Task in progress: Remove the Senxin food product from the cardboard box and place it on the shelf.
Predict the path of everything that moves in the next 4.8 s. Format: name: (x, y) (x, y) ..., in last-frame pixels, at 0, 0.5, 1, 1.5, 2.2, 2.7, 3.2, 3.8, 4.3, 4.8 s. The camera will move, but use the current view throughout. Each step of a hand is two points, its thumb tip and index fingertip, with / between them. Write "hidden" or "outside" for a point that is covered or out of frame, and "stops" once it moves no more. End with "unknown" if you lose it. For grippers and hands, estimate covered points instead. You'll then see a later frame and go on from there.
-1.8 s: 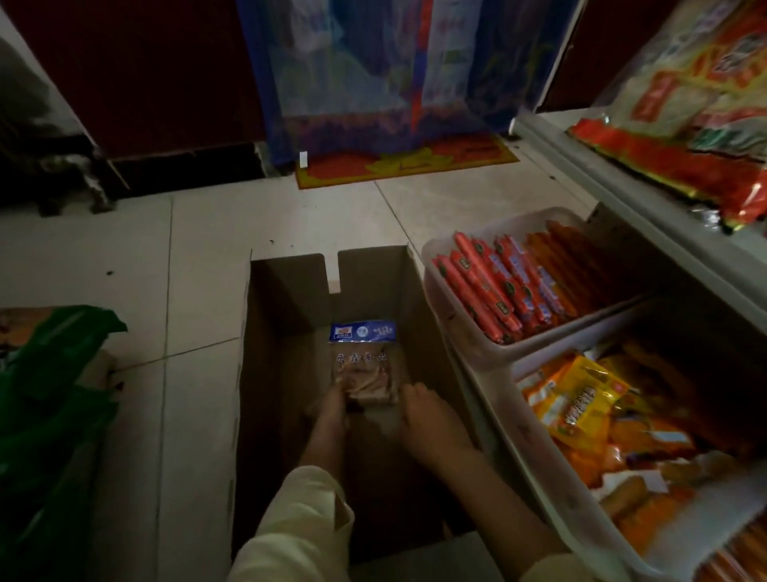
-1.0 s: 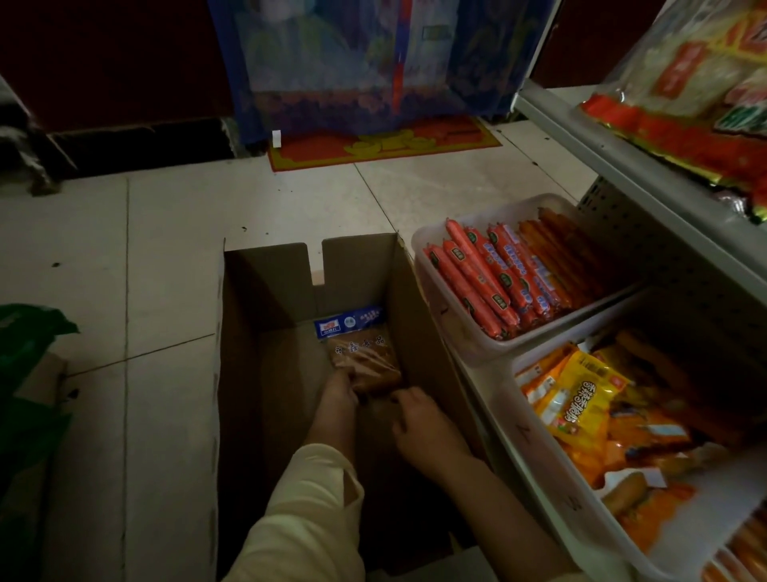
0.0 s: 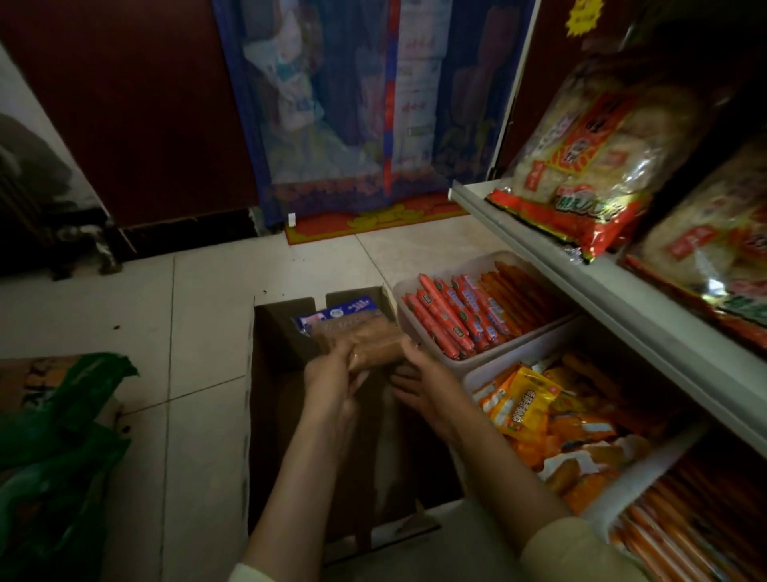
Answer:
clear hawthorn slice packet with blue header: (354, 334) (472, 301) (766, 326) outside hidden hidden hidden hidden hidden hidden
left hand: (354, 338)/(355, 338) (432, 280)/(457, 292) (681, 292)/(723, 293) outside unknown
right hand: (398, 342)/(392, 346) (507, 297)/(482, 300) outside unknown

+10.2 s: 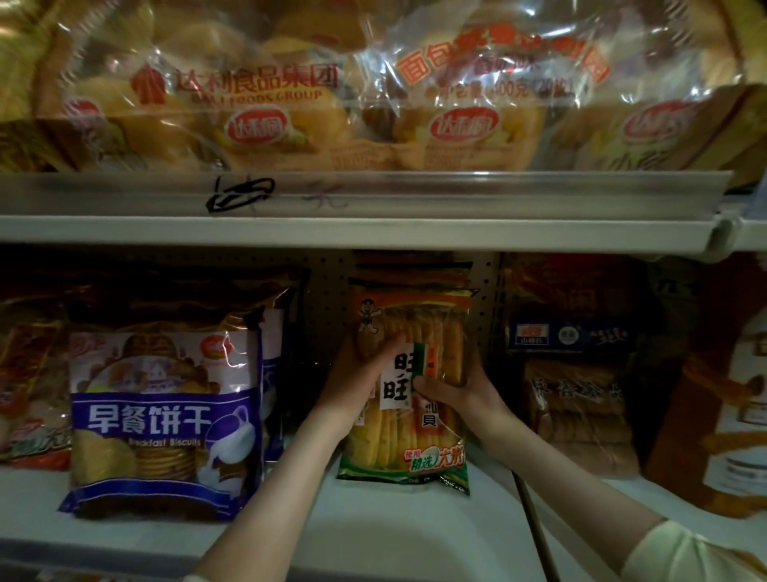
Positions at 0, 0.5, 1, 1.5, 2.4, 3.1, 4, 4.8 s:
orange and green Want Want senbei pack: (407, 386) (423, 392) stops
blue and white breakfast biscuit bag: (164, 416) (164, 416) (178, 417) (203, 419) (223, 418) (254, 418) (293, 406) (293, 406)
red Want Want snow cracker bag: (30, 384) (30, 384) (30, 384) (30, 384) (30, 384) (30, 384) (54, 371) (90, 361)
left hand: (409, 337)/(392, 320) (377, 340)/(347, 304) (24, 355)/(59, 358) (105, 359)/(133, 355) (84, 375)/(162, 350) (140, 359)/(187, 337) (10, 399)/outside (18, 411)/outside
right hand: (408, 385)/(439, 335) (401, 373)/(484, 295) (157, 450)/(270, 325) (190, 429)/(282, 329) (202, 412)/(284, 331) (211, 387)/(294, 298) (9, 423)/(79, 380) (57, 427)/(144, 361)

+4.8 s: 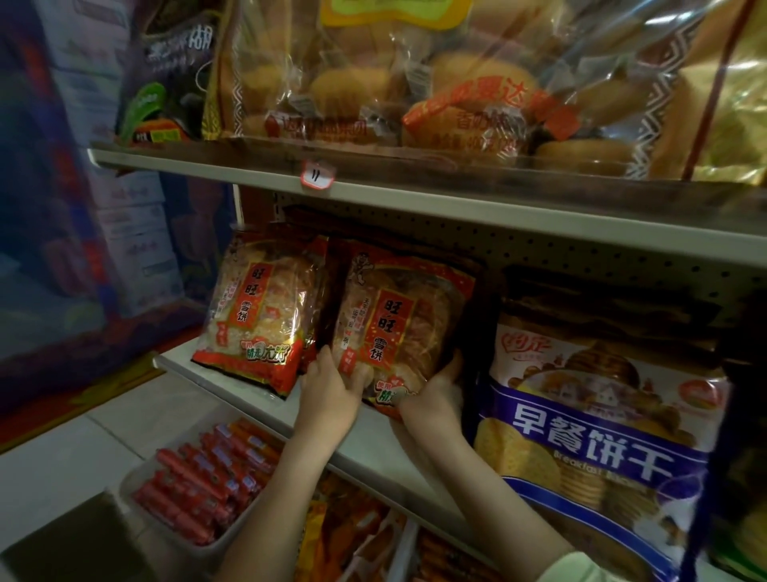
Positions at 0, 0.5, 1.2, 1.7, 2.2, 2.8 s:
left hand: (366, 363)/(335, 350) (351, 289)/(352, 311) (321, 298)/(314, 284) (304, 367)/(239, 300) (283, 361)/(229, 298) (291, 353)/(235, 302)
right hand: (393, 387)/(458, 347) (386, 322)/(432, 338) (368, 337)/(446, 288) (279, 366)/(303, 335) (262, 362)/(283, 334) (274, 357)/(280, 336)

